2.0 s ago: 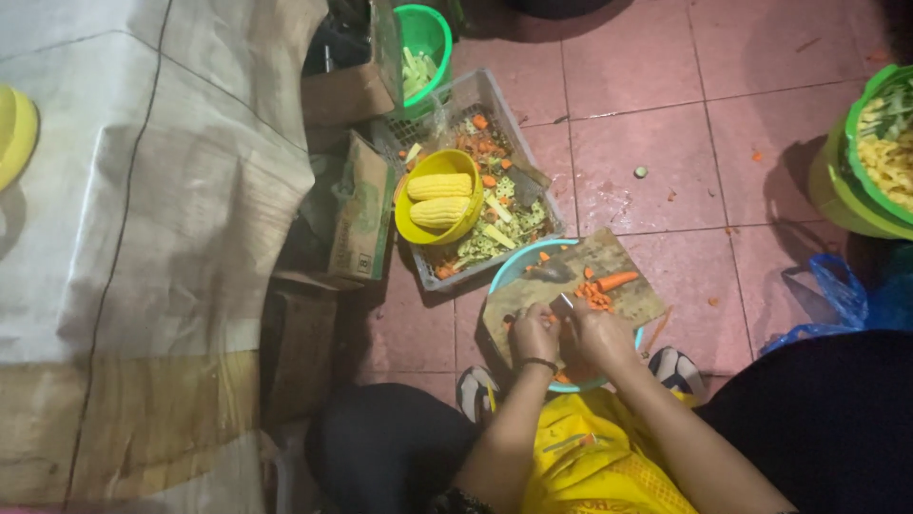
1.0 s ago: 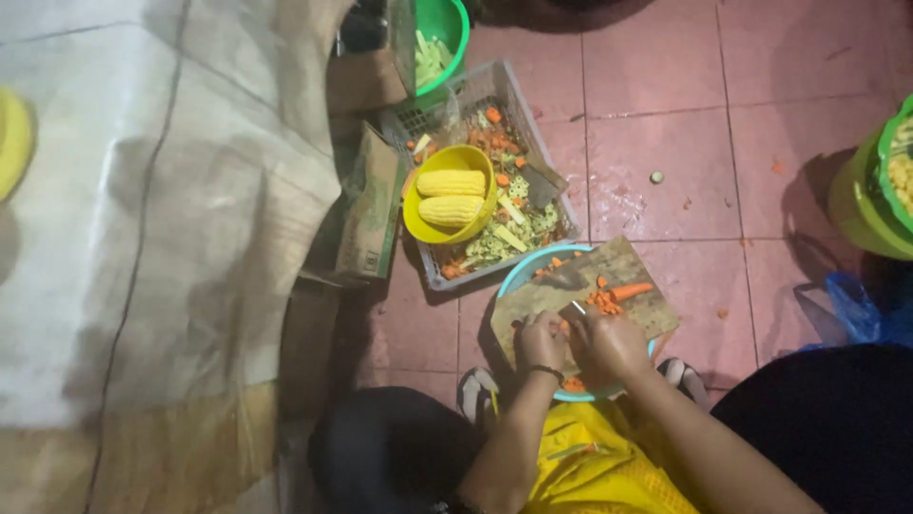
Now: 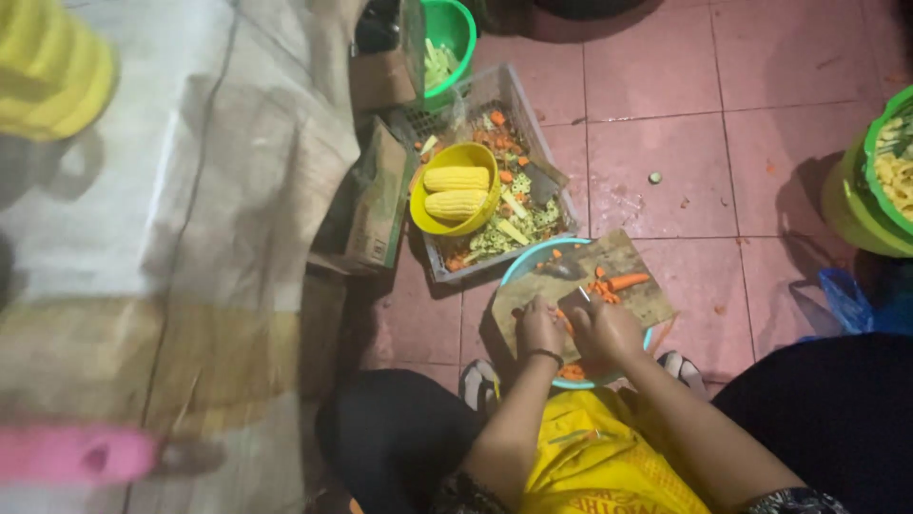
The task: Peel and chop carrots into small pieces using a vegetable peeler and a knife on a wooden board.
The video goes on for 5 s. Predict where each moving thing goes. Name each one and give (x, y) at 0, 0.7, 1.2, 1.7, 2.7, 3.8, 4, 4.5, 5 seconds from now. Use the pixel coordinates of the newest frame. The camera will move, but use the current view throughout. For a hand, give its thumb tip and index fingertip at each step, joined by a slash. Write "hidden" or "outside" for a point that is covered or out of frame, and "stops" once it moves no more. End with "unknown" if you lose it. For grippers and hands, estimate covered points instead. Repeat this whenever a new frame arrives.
metal crinkle cutter: (578, 300) (604, 320) (593, 320) (589, 317) (573, 319) (559, 324) (557, 324) (557, 322) (648, 275)
split carrot piece: (562, 320) (564, 331) (566, 339) (568, 334) hidden hidden hidden hidden hidden
left hand: (561, 316)/(552, 308) (563, 306)/(571, 304) (562, 344)/(564, 328) (570, 343)/(572, 318) (562, 334)/(565, 320) (547, 334)/(549, 331) (548, 328)/(551, 325) (550, 332)/(549, 335) (569, 328)/(566, 315)
right hand: (575, 312)/(588, 306) (607, 337)/(601, 304) (598, 337)/(608, 327) (593, 331)/(606, 330) (586, 335)/(594, 332) (564, 339)/(576, 334) (569, 337)/(577, 332) (563, 344)/(575, 334) (646, 285)/(657, 267)

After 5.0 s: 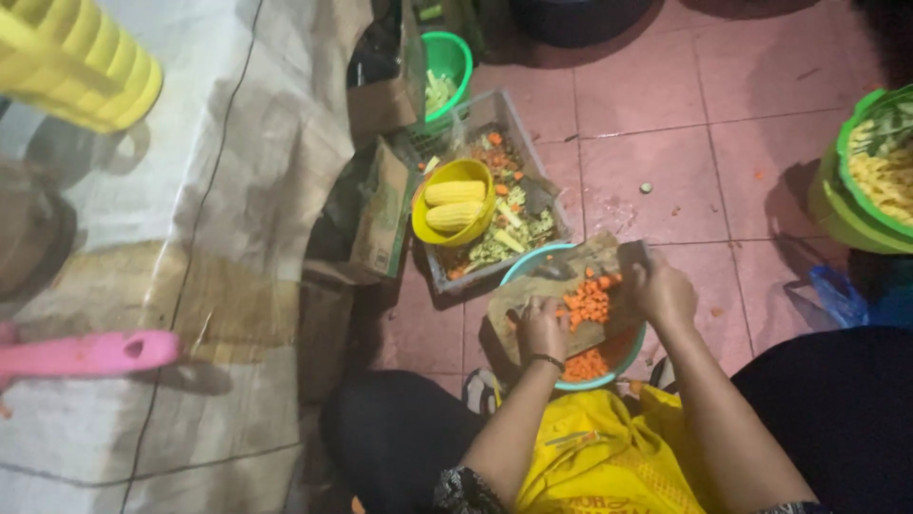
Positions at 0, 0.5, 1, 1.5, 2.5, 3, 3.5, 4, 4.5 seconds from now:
wooden cutting board: (569, 300) (572, 294) (553, 290) (550, 287) (562, 321) (562, 308) stops
metal crinkle cutter: (633, 260) (656, 259) (621, 271) (624, 279) (622, 277) (585, 289) (584, 285) (580, 288) (567, 292)
tapered carrot: (609, 280) (614, 264) (469, 284) (454, 281) (530, 287) (564, 302) (568, 302) (570, 301) hidden
pile of diced carrot: (588, 301) (588, 301) (573, 295) (570, 332) hidden hidden hidden hidden hidden
left hand: (563, 318)/(559, 305) (596, 276)/(604, 262) (462, 286)/(467, 286) (445, 293)/(445, 281) (526, 293)/(520, 284) (558, 304)/(550, 284) (570, 305)/(563, 296) (569, 298)/(565, 293) (563, 297)/(563, 288)
right hand: (632, 269)/(642, 253) (658, 270)/(670, 266) (630, 263)/(626, 260) (637, 271)/(628, 263) (626, 278)/(638, 274) (590, 303)/(596, 289) (586, 298)/(599, 292) (585, 302)/(597, 298) (580, 305)/(585, 295)

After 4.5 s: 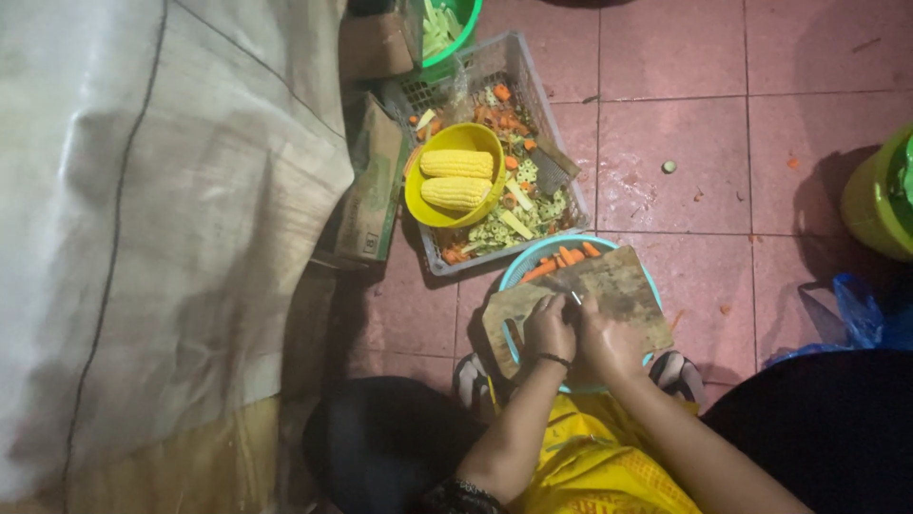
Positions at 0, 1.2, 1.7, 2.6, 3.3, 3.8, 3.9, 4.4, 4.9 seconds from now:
metal crinkle cutter: (573, 303) (590, 305) (579, 314) (600, 309) (586, 322) (577, 319) (578, 318) (572, 310) (584, 319)
tapered carrot: hidden (571, 325) (576, 333) (584, 349) (560, 338) hidden hidden hidden (569, 338)
left hand: (570, 311)/(571, 300) (576, 316)/(564, 304) (576, 328)/(570, 313) (589, 338)/(575, 327) (544, 328)/(548, 323) (566, 331)/(563, 326) (564, 328)/(562, 324) (564, 321)/(564, 319) (560, 327)/(560, 325)
right hand: (587, 319)/(593, 307) (588, 322)/(597, 297) (591, 332)/(597, 323) (601, 323)/(612, 298) (586, 338)/(593, 313) (574, 334)/(591, 324) (574, 336)/(591, 324) (573, 321)/(586, 319) (584, 336)/(597, 318)

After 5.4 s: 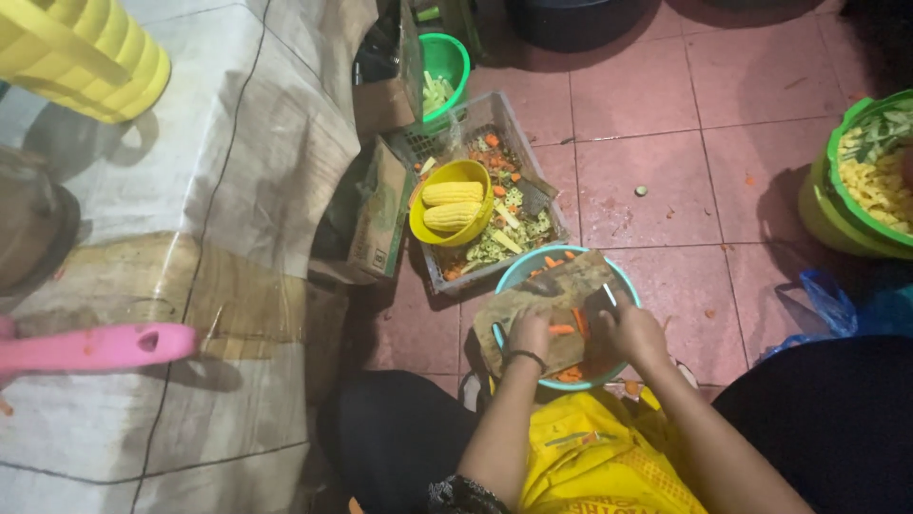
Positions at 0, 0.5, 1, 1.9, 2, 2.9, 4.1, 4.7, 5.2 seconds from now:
metal crinkle cutter: (602, 300) (586, 308) (576, 307) (575, 316) (565, 312) (560, 316) (596, 290) (606, 288) (583, 303)
left hand: (552, 326)/(548, 318) (563, 335)/(565, 317) (565, 323)/(574, 311) (562, 336)/(572, 320) (558, 327)/(564, 312) (555, 323)/(559, 321) (562, 324)/(557, 317) (565, 282)/(564, 279) (556, 315)/(552, 306)
right hand: (602, 317)/(612, 289) (582, 314)/(594, 313) (580, 330)/(587, 312) (575, 328)/(583, 320) (575, 331)/(580, 320) (568, 334)/(576, 327) (596, 308)/(606, 286) (608, 305)/(618, 294) (582, 317)/(590, 305)

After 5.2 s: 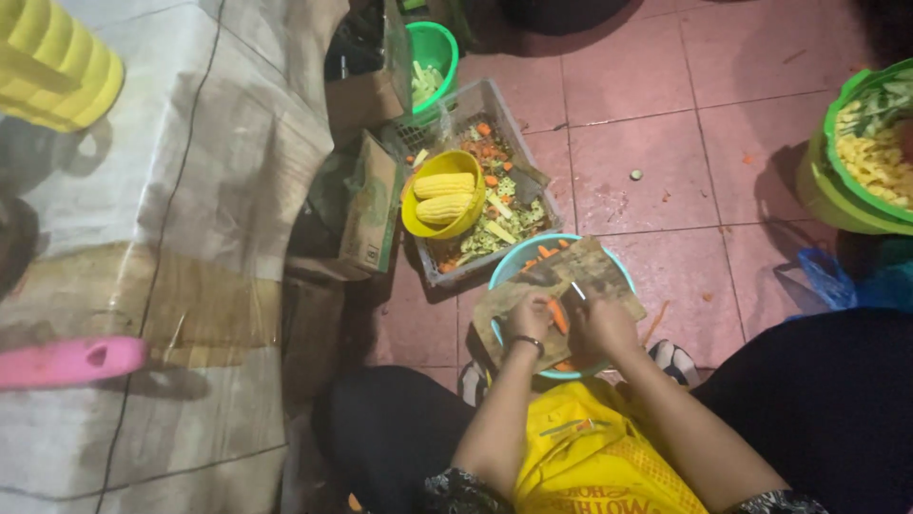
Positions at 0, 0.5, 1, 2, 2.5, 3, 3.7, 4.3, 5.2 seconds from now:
wooden cutting board: (558, 303) (558, 303) (558, 303) (558, 303) (558, 303) (558, 303) (558, 303) (558, 303) (529, 275)
metal crinkle cutter: (575, 294) (559, 295) (547, 299) (575, 297) (572, 301) (561, 298) (554, 306) (552, 293) (610, 276)
left hand: (550, 306)/(546, 298) (553, 305)/(551, 300) (545, 299)/(547, 299) (555, 314)/(555, 317) (560, 308)/(564, 303) (556, 314)/(562, 311) (549, 319)/(552, 313) (547, 305)/(548, 307) (445, 282)/(451, 280)
right hand: (574, 309)/(582, 296) (560, 309)/(572, 298) (554, 323)/(563, 296) (576, 310)/(586, 302) (573, 310)/(585, 307) (574, 310)/(578, 297) (565, 318)/(574, 312) (559, 323)/(567, 314) (616, 263)/(610, 262)

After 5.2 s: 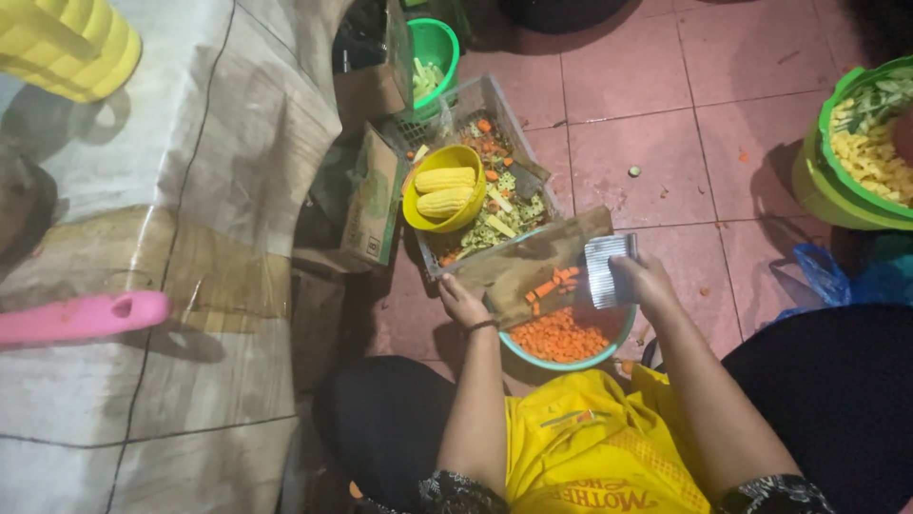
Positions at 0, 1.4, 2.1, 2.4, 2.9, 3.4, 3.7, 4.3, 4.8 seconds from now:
wooden cutting board: (531, 268) (547, 253) (568, 308) (578, 316) (576, 319) (574, 324) (572, 323) (577, 306) (577, 306)
metal crinkle cutter: (611, 270) hidden (625, 299) (622, 311) (621, 313) (617, 316) (614, 305) (596, 271) (583, 279)
small peeled carrot: hidden hidden hidden hidden hidden hidden (530, 272) (573, 298) (571, 300)
left hand: (446, 276)/(452, 275) (473, 263)/(469, 267) (494, 279)/(492, 287) (514, 271)/(504, 273) (531, 279)/(530, 266) (539, 281)/(529, 272) (531, 277)/(532, 266) (581, 301)/(578, 290) (579, 301)/(575, 292)
right hand: (616, 257)/(610, 256) (591, 287)/(587, 276) (626, 290)/(626, 286) (627, 300)/(628, 292) (623, 303)/(627, 294) (620, 306)/(628, 299) (618, 305)/(625, 296) (598, 284)/(610, 271) (597, 291)/(602, 286)

